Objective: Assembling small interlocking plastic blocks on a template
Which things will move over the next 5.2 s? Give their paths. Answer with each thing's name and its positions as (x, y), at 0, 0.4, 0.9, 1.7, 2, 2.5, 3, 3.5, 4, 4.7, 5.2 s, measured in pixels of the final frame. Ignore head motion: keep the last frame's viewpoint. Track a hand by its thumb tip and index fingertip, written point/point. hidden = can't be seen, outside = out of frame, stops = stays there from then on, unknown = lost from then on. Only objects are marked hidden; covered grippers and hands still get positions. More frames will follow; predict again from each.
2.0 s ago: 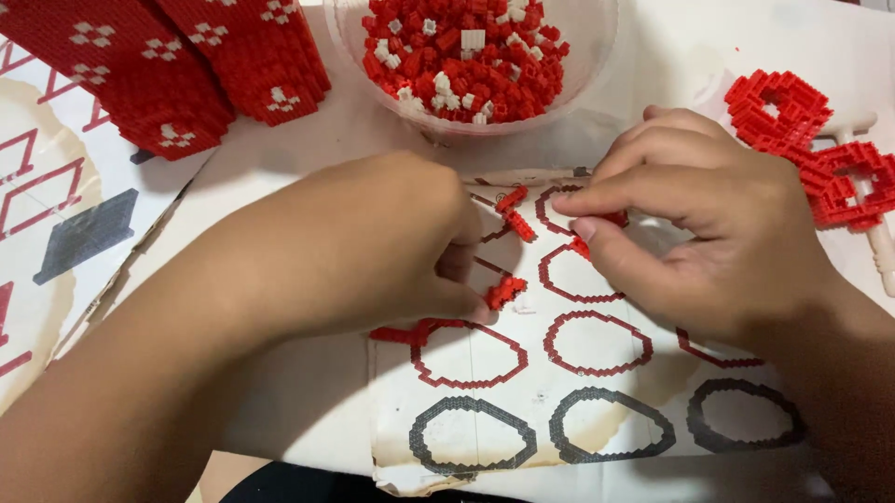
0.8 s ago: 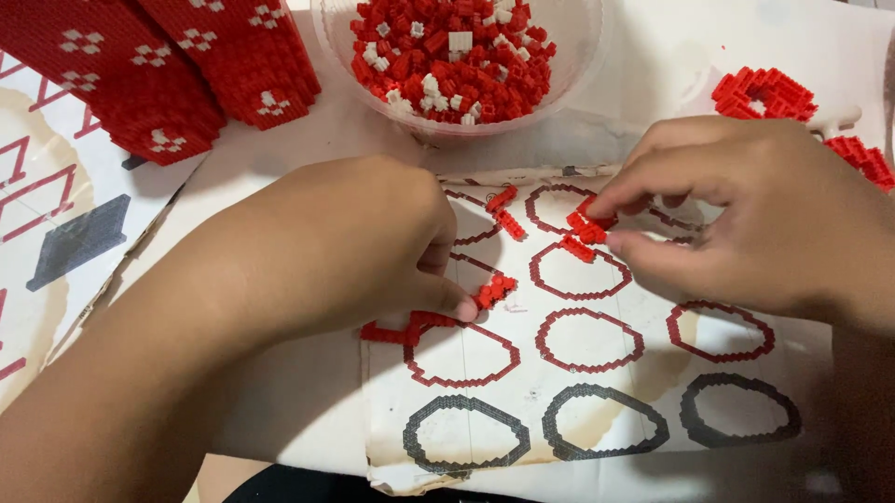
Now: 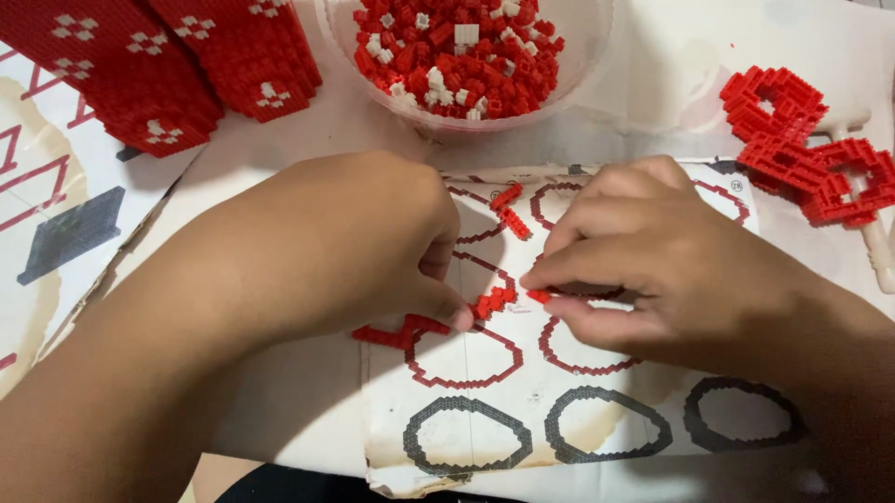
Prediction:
small red brick: (538, 295) (534, 294) (510, 290) (507, 290) (505, 290) (504, 293) (508, 290) (514, 287) hidden hidden hidden
left hand: (456, 329)/(404, 298) (465, 299)/(439, 306) (473, 315)/(426, 302) (472, 313)/(418, 299) (476, 316)/(413, 296) (476, 316)/(417, 296) (475, 318)/(419, 297) (474, 316)/(421, 298) (518, 277)/(460, 276) (490, 197)/(482, 101) (465, 141)/(458, 141)
right hand: (546, 311)/(529, 286) (543, 297)/(528, 294) (515, 294)/(519, 293) (515, 292)/(519, 298) (517, 290)/(526, 305) (517, 290)/(529, 307) (536, 292)/(534, 317) (569, 249)/(546, 241) (625, 174)/(604, 172) (623, 168)/(599, 158) (614, 180)/(590, 170)

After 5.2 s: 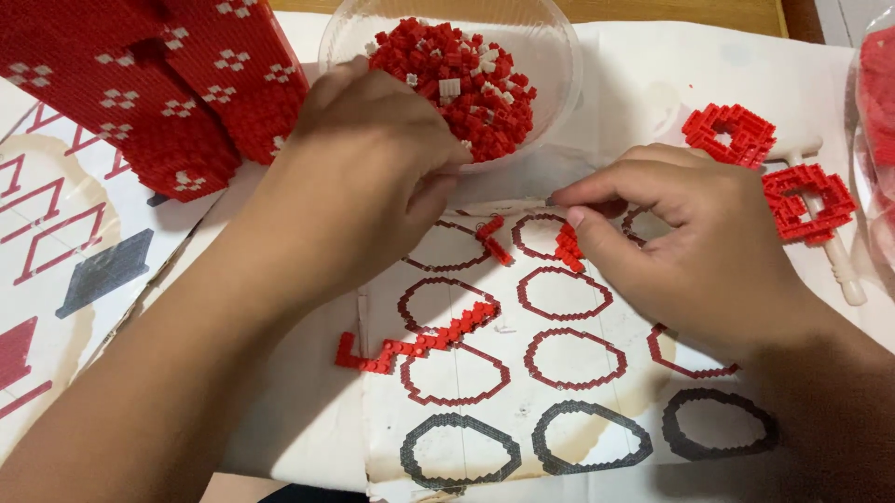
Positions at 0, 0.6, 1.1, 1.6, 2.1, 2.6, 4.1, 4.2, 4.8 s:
zigzag strip of red blocks: (424, 342) (424, 342) (424, 342) (424, 342) (424, 342) (424, 342) (452, 340) (452, 339) (458, 317)
tiny red brick: hidden hidden hidden (509, 146) (556, 267) (527, 299) (514, 307) stops
left hand: (446, 181)/(440, 181) (459, 174)/(482, 125) (470, 172)/(482, 144) (484, 151)/(497, 140) (547, 259)/(540, 262) (413, 127)/(448, 127) (456, 360)/(440, 338) (458, 363)/(451, 325) (476, 343)/(446, 326)
right hand: (579, 212)/(558, 203) (569, 215)/(558, 207) (563, 217)/(554, 205) (554, 228)/(553, 203) (573, 288)/(566, 262) (522, 301)/(512, 293) (519, 310)/(520, 304) (524, 311)/(528, 306) (517, 322)/(516, 306)

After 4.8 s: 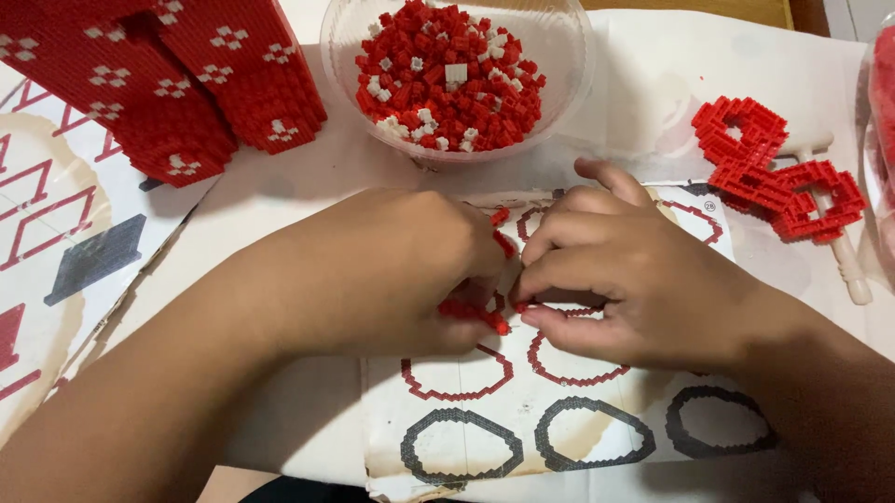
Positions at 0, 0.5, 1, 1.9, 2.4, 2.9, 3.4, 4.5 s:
zigzag strip of red blocks: (464, 310) (462, 302) (462, 301) (490, 319) (489, 316) (481, 299) (468, 282) (458, 293)
tiny red brick: (520, 307) (517, 313) (511, 325) (504, 327) (503, 324) (505, 309) hidden hidden
left hand: (481, 337)/(451, 319) (476, 332)/(454, 319) (467, 326)/(442, 311) (469, 323)/(444, 308) (467, 321)/(440, 310) (475, 324)/(434, 301) (463, 292)/(426, 278) (429, 288)/(405, 294)
right hand: (522, 316)/(522, 300) (518, 319)/(518, 312) (516, 328)/(514, 321) (518, 327)/(508, 320) (537, 324)/(539, 337) (551, 308)/(526, 304) (545, 282)/(513, 277) (535, 292)/(504, 281)

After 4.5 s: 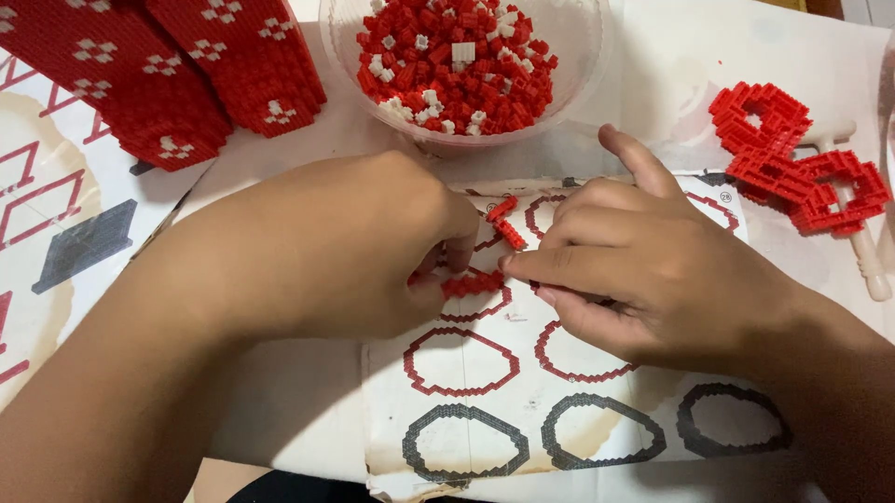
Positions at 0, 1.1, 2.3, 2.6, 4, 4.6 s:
zigzag strip of red blocks: (464, 285) (448, 309) (472, 264) (475, 261) (442, 291) (477, 285)
left hand: (435, 280)/(409, 286) (401, 244)/(404, 268) (459, 290)/(419, 283) (465, 292)/(435, 268) (364, 271)/(333, 303) (454, 325)/(409, 290)
right hand: (545, 284)/(513, 273) (504, 313)/(499, 296) (554, 298)/(504, 324) (569, 290)/(508, 316) (540, 291)/(510, 269) (544, 352)/(479, 403)

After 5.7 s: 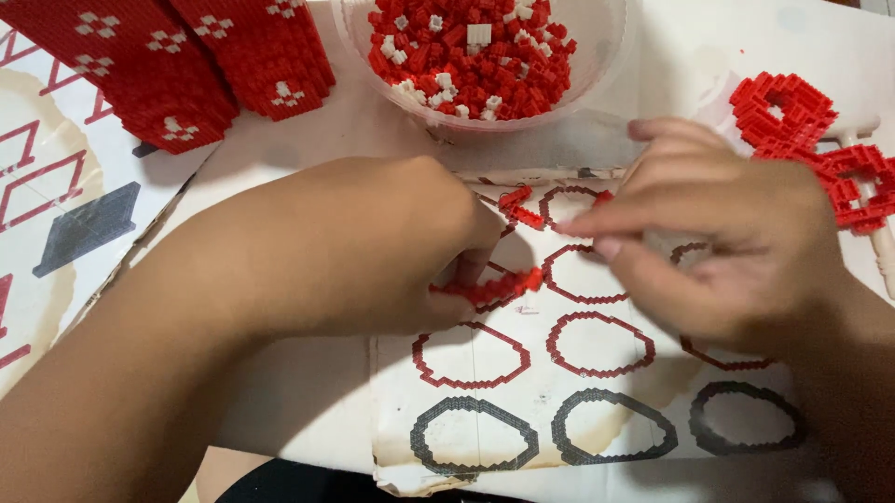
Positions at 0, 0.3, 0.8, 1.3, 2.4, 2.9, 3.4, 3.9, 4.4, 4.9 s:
zigzag strip of red blocks: (478, 293) (466, 303) (459, 300) (462, 298) (386, 252) stops
small clump of stacked red bricks: (603, 201) (603, 201) (603, 201) (613, 214) (644, 171) (670, 178) (700, 200) (696, 219) (679, 187) (686, 208)
left hand: (461, 309)/(430, 294) (444, 332)/(427, 304) (438, 323)/(412, 300) (451, 325)/(441, 299) (609, 226)/(630, 148) (634, 211)/(630, 185) (656, 223)/(662, 189) (658, 245)/(667, 210) (643, 214)/(642, 182) (646, 221)/(634, 197)
right hand: (593, 237)/(572, 227) (617, 174)/(597, 170) (636, 169)/(612, 158) (622, 243)/(587, 196) (617, 189)/(623, 115) (615, 196)/(643, 141) (638, 209)/(667, 187) (647, 200)/(673, 202) (636, 197)/(668, 169) (663, 201)/(689, 186)

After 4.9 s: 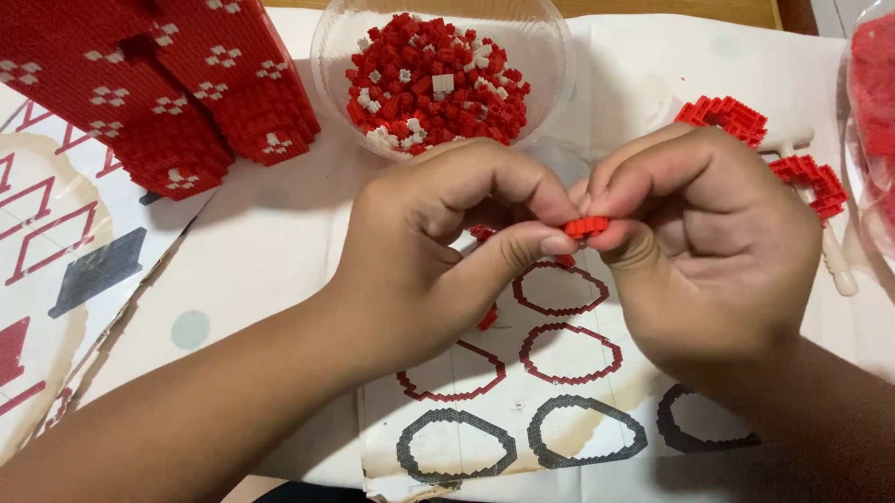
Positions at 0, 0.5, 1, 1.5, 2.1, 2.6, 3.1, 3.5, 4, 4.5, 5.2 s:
small clump of stacked red bricks: (587, 226) (587, 235) (583, 230) (582, 215) (590, 226) (590, 216) (563, 225) stops
left hand: (568, 238)/(559, 218) (581, 250)/(567, 233) (576, 245)/(562, 229) (568, 229)/(556, 217) (567, 226)/(557, 232) (580, 233)/(568, 223) (511, 233)/(519, 223) (522, 206)/(531, 210) (450, 87)/(460, 86) (482, 130)/(481, 116) (507, 161)/(510, 150)
right hand: (588, 220)/(611, 206) (592, 226)/(609, 214) (582, 224)/(599, 210) (587, 216)/(591, 187) (594, 217)/(608, 215) (586, 208)/(608, 204) (572, 182)/(580, 182) (565, 201)/(557, 234) (566, 216)/(576, 229) (515, 281)/(514, 215) (721, 185)/(729, 189)

